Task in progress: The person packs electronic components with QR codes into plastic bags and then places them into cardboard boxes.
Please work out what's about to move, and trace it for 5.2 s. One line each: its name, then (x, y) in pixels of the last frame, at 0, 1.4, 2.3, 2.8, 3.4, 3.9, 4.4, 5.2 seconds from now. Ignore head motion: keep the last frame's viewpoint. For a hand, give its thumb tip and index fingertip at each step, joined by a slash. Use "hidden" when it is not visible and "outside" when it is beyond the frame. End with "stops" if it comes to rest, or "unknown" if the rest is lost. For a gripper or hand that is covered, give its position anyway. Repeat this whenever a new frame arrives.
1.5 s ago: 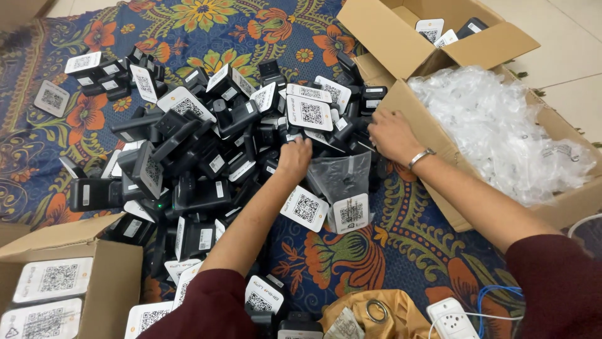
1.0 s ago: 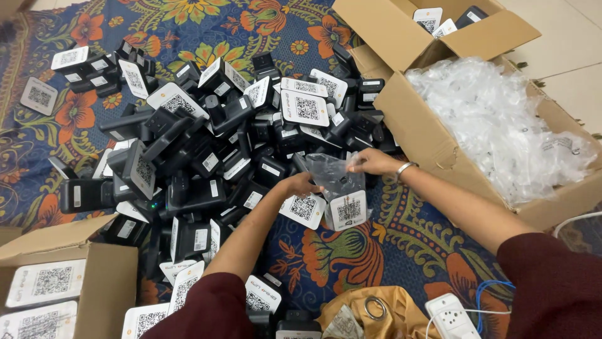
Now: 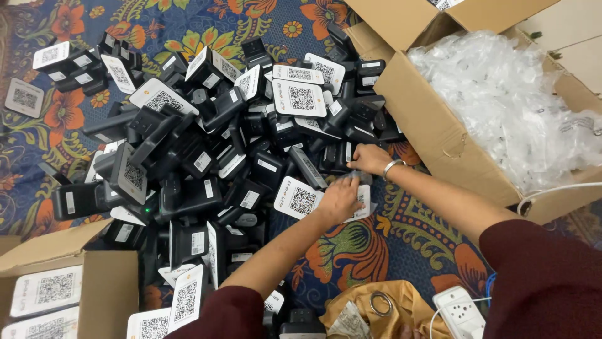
bagged QR code device: (357, 202) outside outside outside stops
clear plastic bag: hidden hidden hidden hidden hidden hidden (389, 80) (274, 67)
left hand: (363, 201)/(357, 181) outside outside (35, 315)/outside (334, 137)/(347, 88) (397, 147)/(409, 120) (353, 119)/(341, 98) (235, 91)/(236, 91)
right hand: (349, 167)/(358, 160) outside outside (103, 298)/(57, 299) (332, 92)/(340, 73) (450, 133)/(474, 122) (410, 52)/(416, 54) (324, 49)/(323, 51)

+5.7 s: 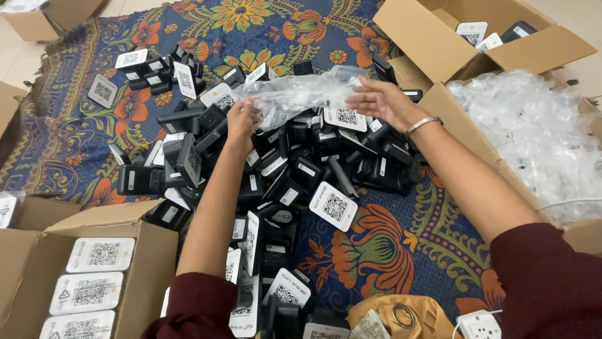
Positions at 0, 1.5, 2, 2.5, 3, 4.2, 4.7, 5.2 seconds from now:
clear plastic bag: (301, 96) (311, 101) (311, 108) (322, 107) (343, 115) (307, 158) (301, 106) (326, 98)
black QR code device: (325, 329) (325, 329) (325, 329) (325, 329) (325, 329) (329, 276) (353, 49) (372, 3)
left hand: (250, 98)/(257, 100) (255, 104)/(256, 109) (251, 93)/(250, 93) (276, 100)/(250, 94) (339, 115)/(331, 92) (290, 150)/(294, 149) (281, 86)/(286, 82) (331, 68)/(329, 53)
right hand: (365, 81)/(356, 88) (356, 82)/(349, 65) (343, 88)/(336, 78) (369, 71)/(356, 66) (350, 81)/(325, 97) (325, 267)/(327, 265) (384, 28)/(373, 49) outside/(398, 8)

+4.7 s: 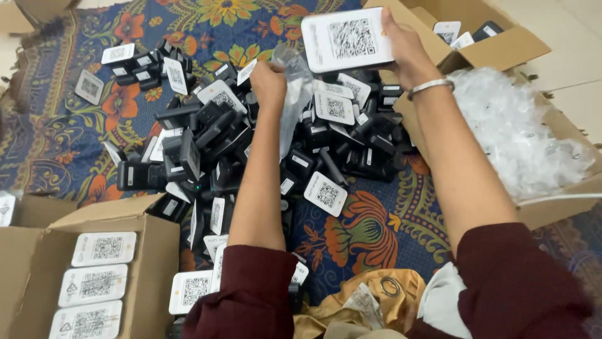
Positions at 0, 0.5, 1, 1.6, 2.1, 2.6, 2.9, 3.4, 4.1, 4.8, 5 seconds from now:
clear plastic bag: (293, 94) (320, 87) (332, 98) (336, 112) (339, 193) (331, 218) (335, 213) (332, 207) (338, 218) (325, 194) (259, 142)
black QR code device: (348, 40) outside (359, 26) (331, 113) (335, 196) (333, 227) (336, 225) (336, 221) (341, 220) (329, 189) (259, 140)
left hand: (274, 73)/(279, 70) (325, 57)/(323, 43) (313, 56)/(331, 37) (355, 73)/(358, 56) (356, 147)/(343, 137) (316, 187)/(331, 178) (310, 178)/(308, 178) (302, 200)/(301, 189) (333, 184)/(328, 174) (310, 177)/(310, 182) (232, 147)/(242, 146)
right hand: (377, 20)/(365, 40) outside/(390, 1) (404, 11)/(375, 25) (340, 91)/(335, 96) (344, 180)/(337, 178) (354, 193)/(333, 203) (364, 199)/(363, 192) (353, 198)/(350, 186) (335, 197)/(336, 189) (320, 142)/(325, 145) (289, 128)/(303, 119)

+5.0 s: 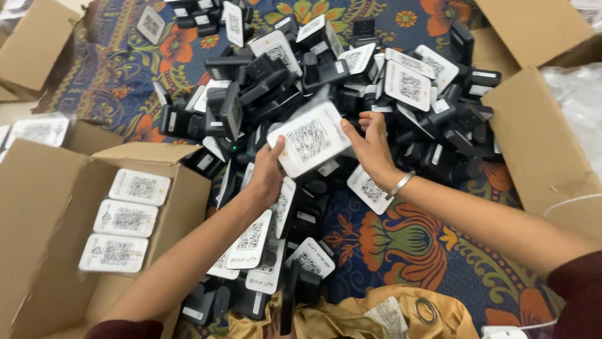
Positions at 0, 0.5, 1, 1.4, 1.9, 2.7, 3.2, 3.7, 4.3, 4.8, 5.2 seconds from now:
clear plastic bag: (309, 135) (216, 139) (118, 199) (161, 202) (186, 184) hidden hidden hidden (176, 203) stops
black QR code device: (309, 139) (217, 141) (119, 201) (161, 203) (184, 184) hidden hidden hidden (177, 204) stops
clear plastic bag: hidden hidden hidden hidden hidden hidden hidden (491, 99) (372, 96) (369, 121) (359, 112)
left hand: (281, 136)/(291, 136) (232, 178)/(230, 161) (143, 210)/(129, 204) (177, 215)/(170, 208) (182, 184)/(181, 184) (526, 178)/(536, 172) (468, 162)/(477, 154) (472, 131)/(452, 108) (321, 89)/(318, 93) (338, 92)/(332, 94) (305, 83)/(304, 87)
right hand: (343, 125)/(361, 116) (251, 163)/(257, 122) (174, 195)/(158, 163) (205, 185)/(191, 161) (233, 162)/(221, 142) (601, 141)/outside outside (509, 86)/(537, 83) (429, 96)/(427, 104) (388, 108)/(373, 87) (402, 99)/(388, 83)

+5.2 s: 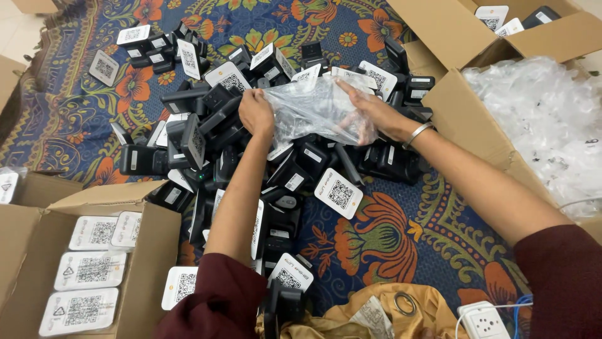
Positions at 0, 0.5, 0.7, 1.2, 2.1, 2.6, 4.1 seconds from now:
clear plastic bag: (315, 111) (329, 106) (329, 105) (315, 108) (304, 127) (300, 127) (344, 168)
black QR code device: (291, 274) (291, 274) (291, 274) (291, 274) (292, 265) (317, 265) (428, 159)
left hand: (260, 90)/(260, 95) (290, 108)/(283, 113) (293, 102)/(271, 98) (343, 107)/(345, 88) (281, 117)/(290, 116) (276, 125)/(285, 117) (315, 157)/(330, 135)
right hand: (352, 91)/(338, 79) (364, 85)/(359, 68) (372, 79)/(363, 72) (371, 73)/(344, 82) (299, 282)/(305, 280) (321, 263)/(327, 258) (468, 175)/(444, 151)

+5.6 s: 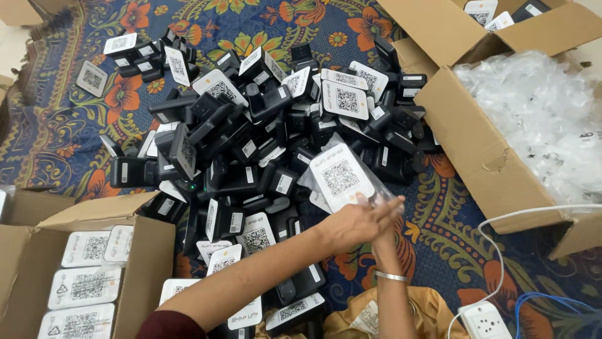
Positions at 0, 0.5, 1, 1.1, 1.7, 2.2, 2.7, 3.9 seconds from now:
clear plastic bag: (350, 177) (348, 206) (277, 201) (275, 199) (290, 208) (289, 188) (290, 194) (284, 210)
black QR code device: (341, 177) (321, 207) (269, 219) (269, 218) (278, 219) (278, 210) (277, 214) (283, 213)
left hand: (367, 222)/(400, 205) (355, 180)/(362, 142) (275, 197)/(275, 190) (274, 195)/(273, 192) (292, 193)/(295, 190) (273, 167)/(283, 170) (274, 171)/(285, 169) (289, 206)/(284, 191)
right hand: (366, 197)/(389, 194) (348, 191)/(349, 183) (273, 195)/(276, 190) (270, 198)/(278, 193) (296, 196)/(287, 190) (312, 196)/(316, 190) (308, 205)/(327, 177) (319, 191)/(318, 195)

